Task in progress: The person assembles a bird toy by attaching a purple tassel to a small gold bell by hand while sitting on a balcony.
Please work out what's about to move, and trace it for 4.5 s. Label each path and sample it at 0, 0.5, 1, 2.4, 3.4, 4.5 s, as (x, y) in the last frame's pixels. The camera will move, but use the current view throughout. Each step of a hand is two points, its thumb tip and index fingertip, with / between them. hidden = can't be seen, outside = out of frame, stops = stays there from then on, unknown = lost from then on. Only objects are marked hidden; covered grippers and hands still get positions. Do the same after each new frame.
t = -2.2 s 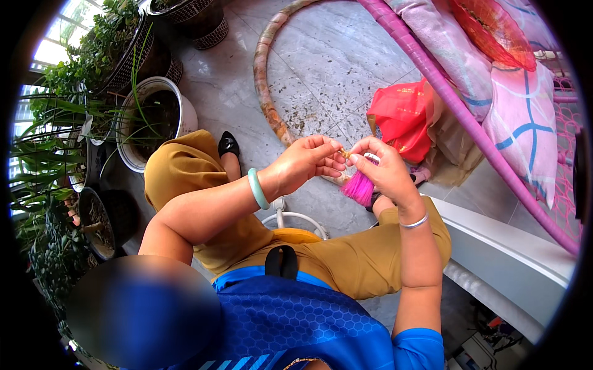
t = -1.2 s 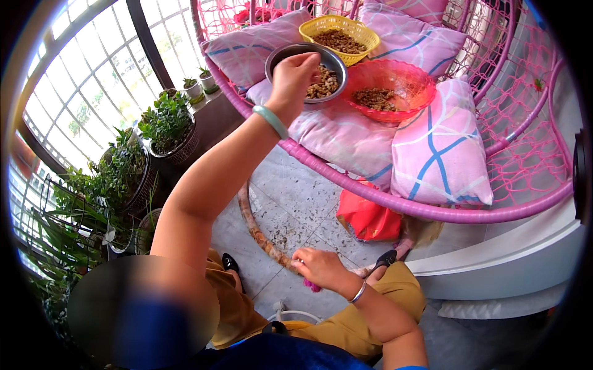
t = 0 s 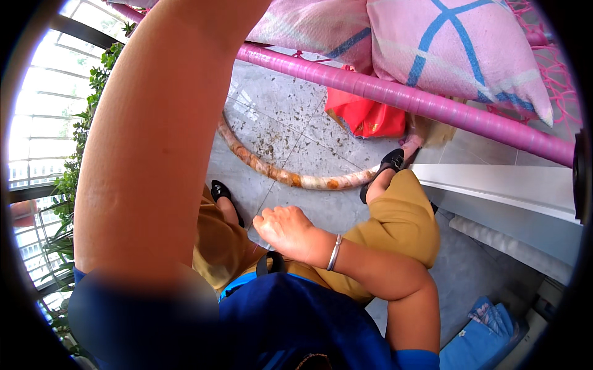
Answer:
magenta tassel-like brush: hidden hidden hidden (277, 157) (258, 164) (261, 157)
small golden-brown walnut-like piece: hidden hidden hidden (252, 164) (258, 170) (255, 180)
left hand: outside outside outside (248, 171)/(257, 157) (254, 175)/(260, 170) (249, 183)/(258, 176)
right hand: (270, 228)/(269, 224) (270, 227)/(270, 224) (282, 212)/(281, 209) (282, 151)/(282, 136) (265, 161)/(260, 153) (269, 155)/(259, 148)

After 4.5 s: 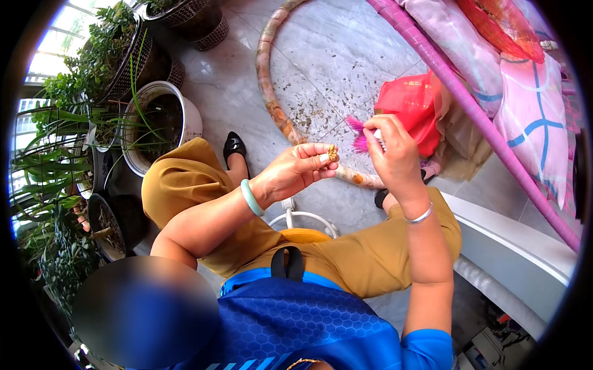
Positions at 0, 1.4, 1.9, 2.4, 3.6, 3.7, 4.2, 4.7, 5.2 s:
magenta tassel-like brush: (362, 135) (358, 153) (346, 163) (338, 166) (341, 160) (352, 144) (368, 138) (369, 145) (355, 138)
small golden-brown walnut-like piece: (333, 154) (328, 151) hidden hidden (331, 161) (333, 167) (333, 165) (326, 151) (329, 150)
left hand: (325, 155)/(336, 151) (320, 149)/(333, 143) (323, 149)/(332, 147) (328, 158)/(338, 157) (328, 163)/(340, 147) (328, 168)/(342, 152) (328, 165)/(343, 145) (320, 146)/(331, 141) (321, 147)/(331, 150)
right hand: (369, 136)/(369, 126) (362, 149)/(362, 139) (355, 160)/(356, 148) (350, 159)/(348, 152) (354, 155)/(355, 145) (359, 145)/(358, 137) (377, 137)/(377, 128) (376, 141)/(375, 135) (363, 142)/(365, 129)

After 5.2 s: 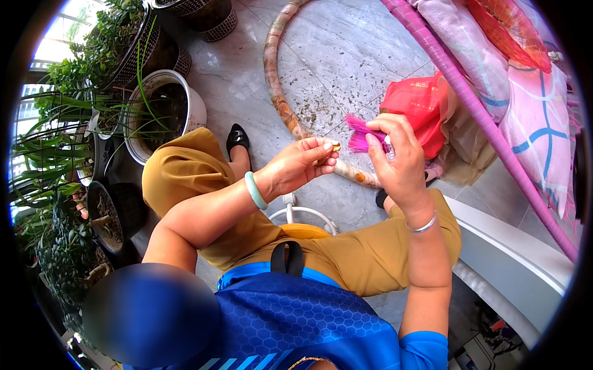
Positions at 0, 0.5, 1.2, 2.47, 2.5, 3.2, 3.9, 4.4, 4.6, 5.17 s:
magenta tassel-like brush: (363, 135) (362, 138) (363, 145) (381, 136) (381, 136) (357, 143) (370, 128) (374, 127) (372, 128) (364, 135)
small golden-brown walnut-like piece: (335, 146) (334, 151) outside hidden hidden hidden hidden hidden hidden hidden
small golden-brown walnut-like piece: hidden hidden hidden (342, 130) (342, 130) (344, 138) (345, 147) (342, 146) (343, 145) (337, 145)
left hand: (327, 143)/(337, 146) (327, 146)/(342, 142) outside (338, 129)/(351, 125) (338, 128)/(351, 126) (339, 134)/(348, 131) (339, 143)/(344, 143) (336, 143)/(344, 138) (337, 144)/(344, 138) (332, 139)/(339, 137)
right hand: (371, 139)/(373, 126) (372, 139)/(374, 129) (368, 146)/(367, 136) (389, 139)/(395, 125) (388, 139)/(394, 125) (371, 149)/(374, 131) (380, 138)/(380, 122) (387, 135)/(385, 119) (383, 135)/(383, 121) (376, 139)/(375, 126)

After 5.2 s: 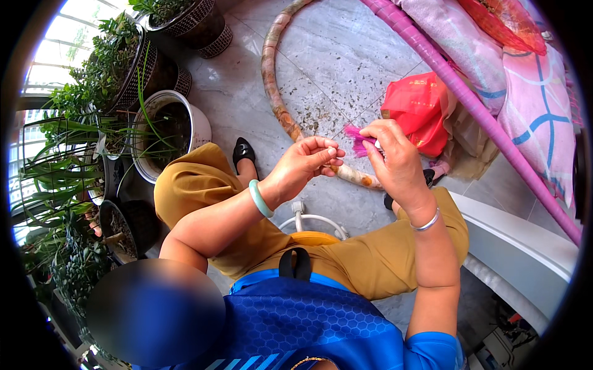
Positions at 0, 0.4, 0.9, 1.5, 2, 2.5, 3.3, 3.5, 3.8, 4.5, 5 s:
magenta tassel-like brush: (359, 142) (364, 138) (362, 139) (338, 149) (355, 136) (335, 152) (331, 144) (344, 134) (352, 129) (357, 153) (366, 142)
left hand: (329, 148)/(337, 145) (328, 151)/(341, 145) (328, 150)/(335, 146) (325, 147)/(327, 144) (322, 146)/(322, 143) (319, 148)/(320, 144) (317, 149)/(316, 145) (319, 148)/(318, 144) (317, 145)/(319, 142) (328, 149)/(333, 144) (335, 160)/(338, 158)
right hand: (372, 145)/(369, 132) (375, 144)/(374, 129) (374, 146)/(371, 127) (356, 155)/(350, 138) (369, 144)/(365, 127) (350, 159)/(347, 140) (347, 147)/(346, 132) (354, 143)/(352, 128) (367, 134)/(363, 119) (368, 160)/(367, 141) (380, 150)/(378, 131)

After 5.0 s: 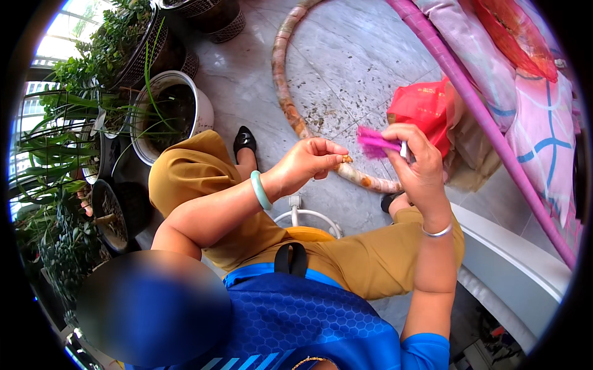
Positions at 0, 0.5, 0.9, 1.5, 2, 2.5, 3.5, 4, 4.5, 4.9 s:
magenta tassel-like brush: (379, 143) (370, 155) (381, 181) (362, 197) (363, 199) (361, 198) (361, 193) (357, 200) (358, 207) (374, 184)
small golden-brown walnut-like piece: (347, 159) (348, 162) (352, 164) (356, 162) (356, 165) (357, 160) (353, 156) (352, 144) hidden hidden
left hand: (344, 158)/(347, 156) (344, 161)/(347, 158) (346, 163)/(348, 159) (349, 158)/(348, 162) (349, 161)/(349, 163) (351, 165)/(353, 161) (348, 161)/(355, 160) (349, 140)/(351, 150) outside/(428, 1) (347, 84)/(378, 104)
right hand: (391, 153)/(393, 134) (380, 159)/(381, 144) (376, 159)/(385, 154) (361, 166)/(355, 162) (361, 172)/(356, 162) (358, 169)/(359, 165) (359, 165)/(358, 165) (361, 168)/(357, 165) (353, 176)/(357, 172) (372, 153)/(377, 139)

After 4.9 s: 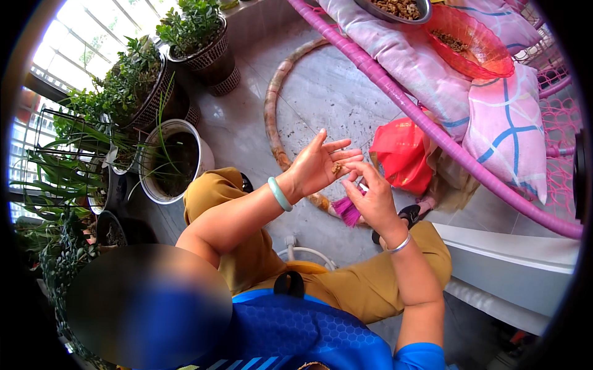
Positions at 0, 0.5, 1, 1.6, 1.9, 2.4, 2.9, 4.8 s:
magenta tassel-like brush: (349, 208) (343, 202) (345, 207) (361, 181) (348, 185) (363, 171) (358, 181) (356, 175)
small golden-brown walnut-like piece: (336, 168) (338, 173) (339, 177) (331, 174) (332, 177) (335, 185) (334, 187) hidden
left hand: (321, 129)/(350, 142) (334, 156)/(350, 160) (331, 174)/(341, 174) (326, 175)/(331, 167) (327, 176)/(332, 169) (328, 183)/(334, 175) (329, 185)/(334, 178) (325, 190)/(335, 185)
right hand: (346, 183)/(348, 170) (345, 177)/(347, 168) (344, 184)/(344, 172) (369, 184)/(373, 174) (355, 188)/(360, 178) (370, 174)/(375, 164) (370, 180)/(376, 170) (364, 176)/(366, 168)

